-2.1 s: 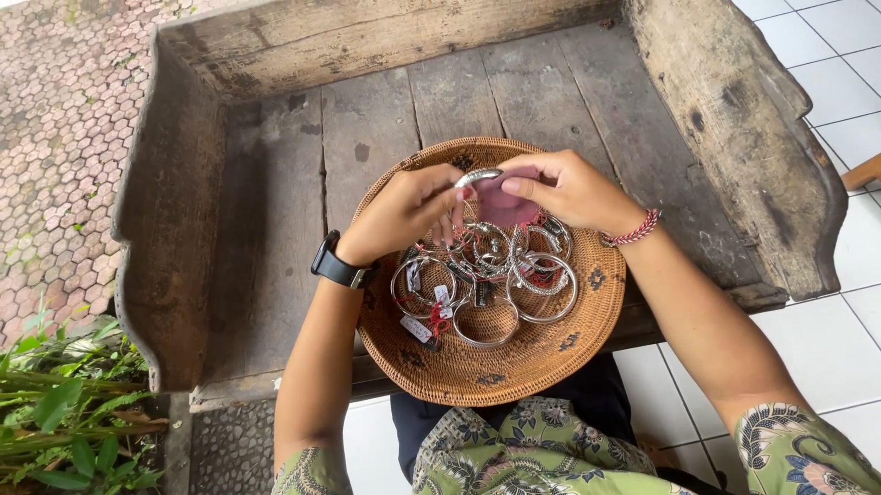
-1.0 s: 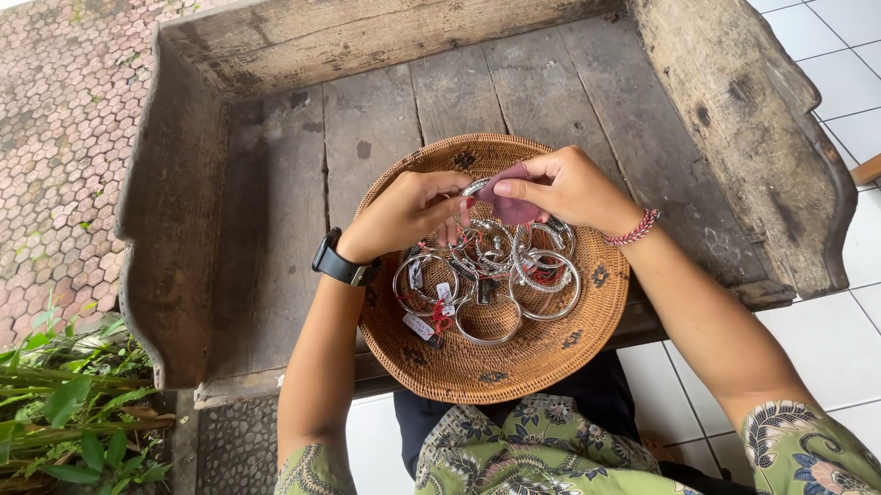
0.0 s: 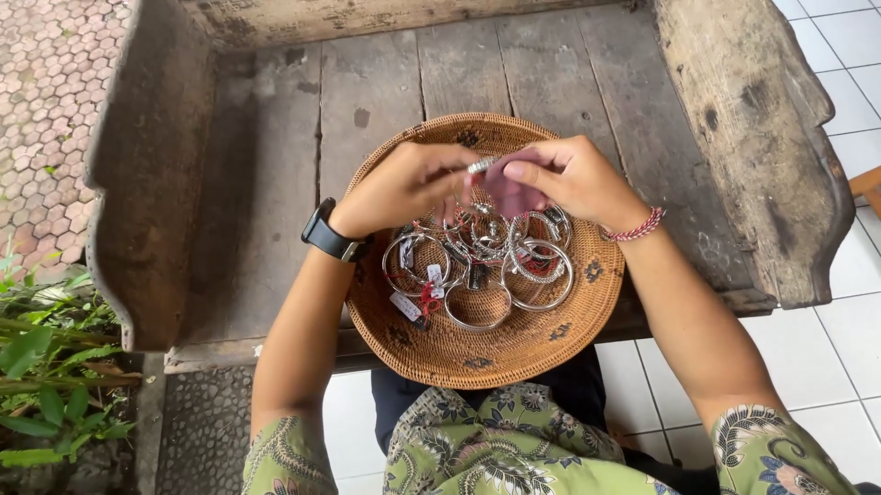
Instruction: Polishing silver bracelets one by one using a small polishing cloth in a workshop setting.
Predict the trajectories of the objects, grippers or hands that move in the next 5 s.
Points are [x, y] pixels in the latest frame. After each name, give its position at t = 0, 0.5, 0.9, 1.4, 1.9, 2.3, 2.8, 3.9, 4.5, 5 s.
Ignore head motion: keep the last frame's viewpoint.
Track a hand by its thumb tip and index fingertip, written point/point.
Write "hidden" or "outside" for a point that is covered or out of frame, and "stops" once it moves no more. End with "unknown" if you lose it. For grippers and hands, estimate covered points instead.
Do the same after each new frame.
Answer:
wide engraved silver bracelet: [480, 168] [476, 169] [483, 176] [485, 166] [487, 166] [484, 168] [486, 181] [482, 170] [492, 187] [489, 184]
small purple polishing cloth: [513, 184] [511, 184] [512, 189] [520, 189] [522, 197] [519, 185] [523, 193] [515, 191] [511, 205] [524, 204]
left hand: [469, 179]/[488, 176] [468, 183]/[492, 169] [483, 187]/[500, 181] [480, 183]/[493, 174] [477, 180]/[488, 181] [482, 182]/[493, 183] [484, 197]/[488, 199] [476, 186]/[475, 197] [474, 194]/[470, 211] [474, 187]/[470, 203]
right hand: [509, 166]/[497, 166] [511, 166]/[496, 177] [503, 175]/[493, 185] [514, 168]/[498, 186] [515, 171]/[500, 184] [514, 162]/[502, 183] [507, 178]/[490, 200] [507, 178]/[483, 178] [512, 184]/[488, 183] [520, 187]/[498, 190]

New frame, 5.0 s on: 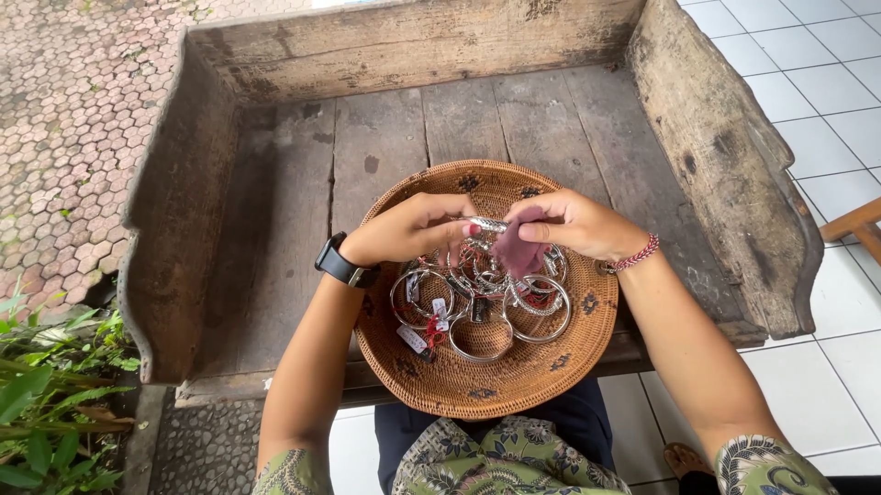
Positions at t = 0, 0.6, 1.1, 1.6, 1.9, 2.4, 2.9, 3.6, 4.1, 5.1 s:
wide engraved silver bracelet: [487, 226] [483, 223] [483, 221] [484, 217] [490, 202] stops
small purple polishing cloth: [520, 243] [510, 226] [511, 224] [511, 221] [517, 217] [516, 213] [519, 213] [520, 219] [518, 224] [512, 224]
right hand: [516, 228]/[496, 231] [500, 225]/[494, 225] [507, 216]/[500, 214] [504, 208]/[495, 210] [509, 203]/[492, 213] [516, 200]/[497, 203] [520, 197]/[507, 201] [515, 205]/[498, 212] [513, 211]/[497, 214] [509, 209]/[498, 211]

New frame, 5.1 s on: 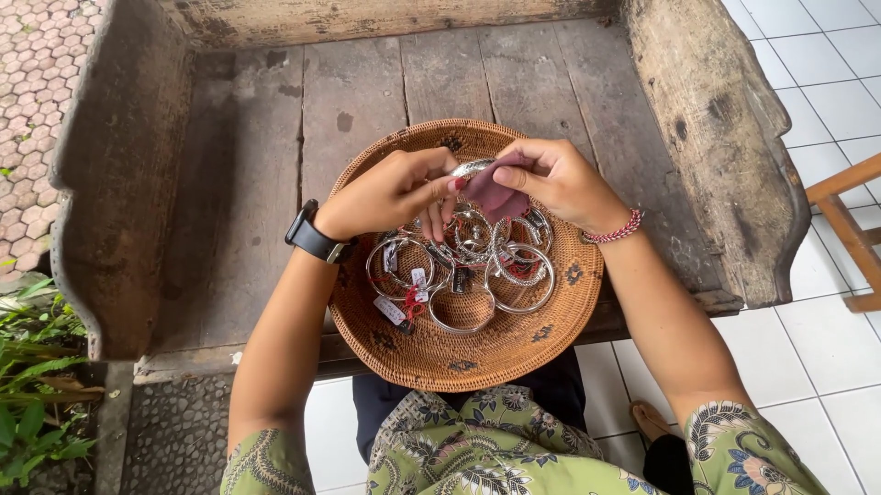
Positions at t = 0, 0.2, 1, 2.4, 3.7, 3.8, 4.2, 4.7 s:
wide engraved silver bracelet: [471, 169] [467, 174] [472, 146] [467, 165] stops
left hand: [459, 185]/[459, 198] [459, 187]/[460, 201] [449, 165]/[461, 167] [458, 179]/[468, 182] [450, 173]/[471, 164] [457, 178]/[475, 168] [457, 185]/[464, 180] [457, 184]/[460, 181]
right hand: [495, 171]/[482, 174] [494, 162]/[480, 169] [505, 154]/[489, 150] [490, 166]/[482, 163] [486, 177]/[470, 162] [486, 178]/[474, 172] stops

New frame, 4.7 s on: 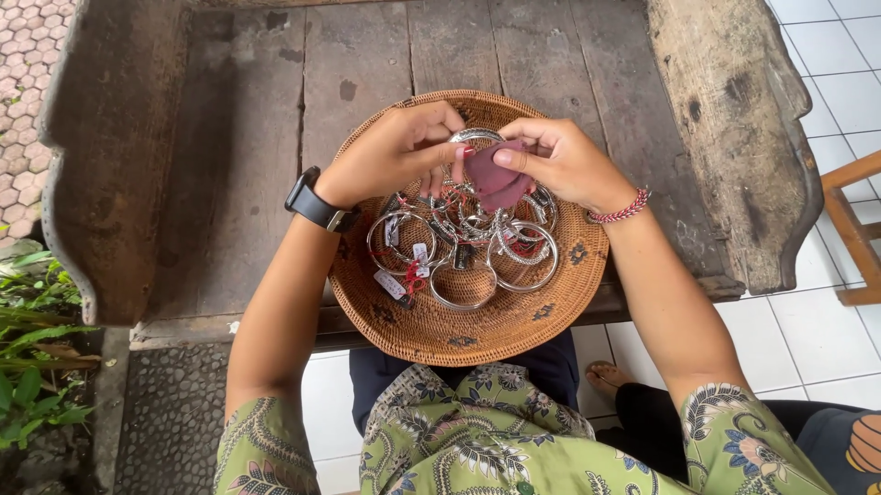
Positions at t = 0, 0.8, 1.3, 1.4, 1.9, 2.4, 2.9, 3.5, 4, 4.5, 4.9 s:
wide engraved silver bracelet: [475, 138] [471, 157] [470, 164] [470, 155] [468, 155] [468, 150] [476, 149] [471, 164] [473, 165] [476, 164] [482, 155]
small purple polishing cloth: [497, 175] [501, 173] [499, 178] [499, 175] [497, 175] [491, 179] [495, 178] [496, 182] [497, 181] [512, 189] [518, 188]
left hand: [467, 154]/[470, 151] [471, 173]/[475, 169] [472, 179]/[476, 178] [472, 170]/[476, 172] [467, 172]/[474, 173] [467, 168]/[489, 155] [467, 157]/[483, 158] [466, 173]/[471, 175] [465, 175]/[473, 178] [470, 175]/[476, 180] [467, 167]/[471, 172]
right hand: [496, 153]/[487, 142] [495, 155]/[496, 169] [488, 161]/[491, 179] [492, 157]/[487, 167] [486, 156]/[489, 170] [489, 158]/[490, 174] [494, 158]/[493, 165] [486, 167]/[489, 178] [482, 164]/[493, 185] [492, 155]/[495, 181] [506, 157]/[491, 162]

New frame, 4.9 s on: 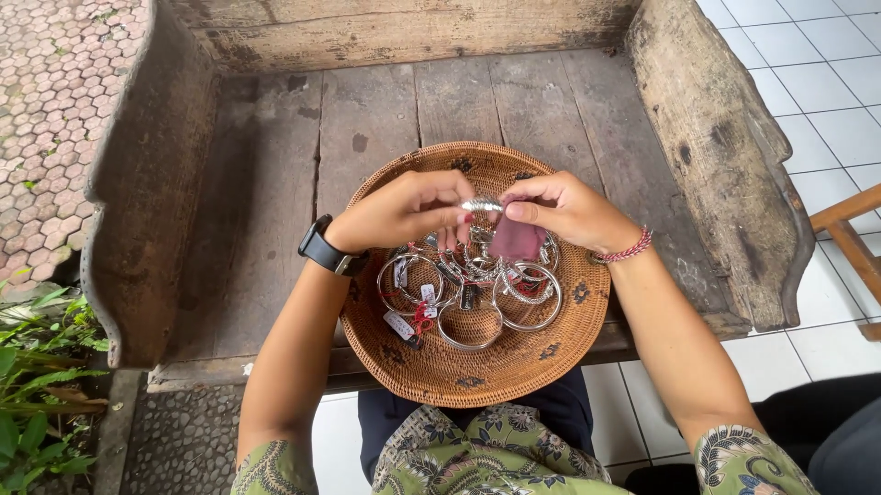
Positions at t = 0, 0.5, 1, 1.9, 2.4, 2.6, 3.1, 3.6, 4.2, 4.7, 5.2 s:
wide engraved silver bracelet: [482, 206] [480, 217] [476, 203] [472, 213] [474, 209] [477, 192] [478, 191] [479, 200] [475, 219] [470, 223] [468, 223]
small purple polishing cloth: [518, 234] [517, 228] [544, 175] [500, 215] [498, 214] [503, 205] [507, 201] [508, 207] [497, 219] stops
right hand: [505, 206]/[492, 211] [504, 216]/[489, 211] [545, 146]/[531, 152] [492, 212]/[484, 210] [489, 216]/[486, 218] [487, 207]/[475, 211] [497, 196]/[489, 208] [497, 207]/[482, 210] [488, 224]/[476, 223] [487, 222]/[477, 224] [483, 218]/[481, 231]

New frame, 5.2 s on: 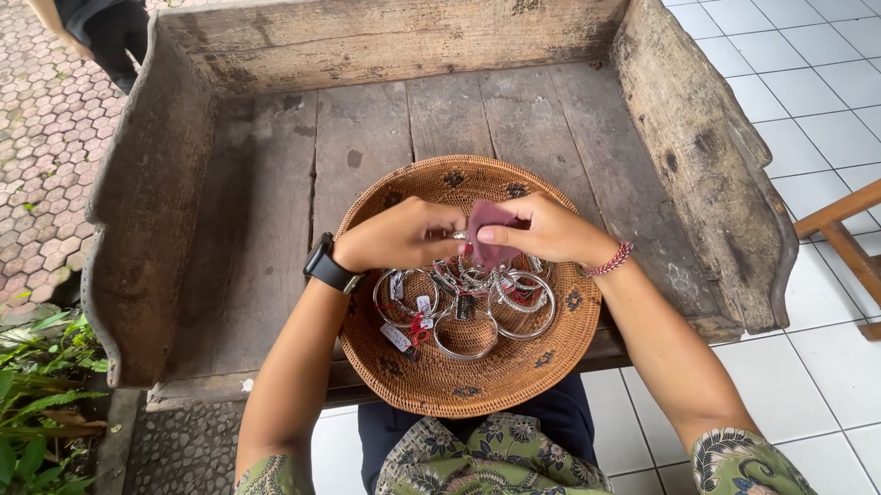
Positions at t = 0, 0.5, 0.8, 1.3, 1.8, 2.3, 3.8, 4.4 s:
wide engraved silver bracelet: [460, 235] [469, 198] [464, 217] [465, 224] [466, 227] [467, 221] [471, 210] [472, 207]
small purple polishing cloth: [491, 232] [509, 208] [500, 212] [498, 224] [497, 222] [499, 217] [504, 224] [507, 218]
left hand: [466, 241]/[464, 248] [456, 213]/[451, 225] [462, 232]/[458, 241] [463, 235]/[463, 250] [461, 237]/[454, 252] [460, 232]/[453, 250] [458, 227]/[464, 227] [467, 222]/[467, 226]
right hand: [475, 230]/[473, 242] [502, 202]/[484, 210] [508, 206]/[497, 213] [488, 216]/[487, 236] [488, 217]/[480, 230] [494, 211]/[484, 224] [486, 219]/[473, 220] [497, 213]/[486, 206]

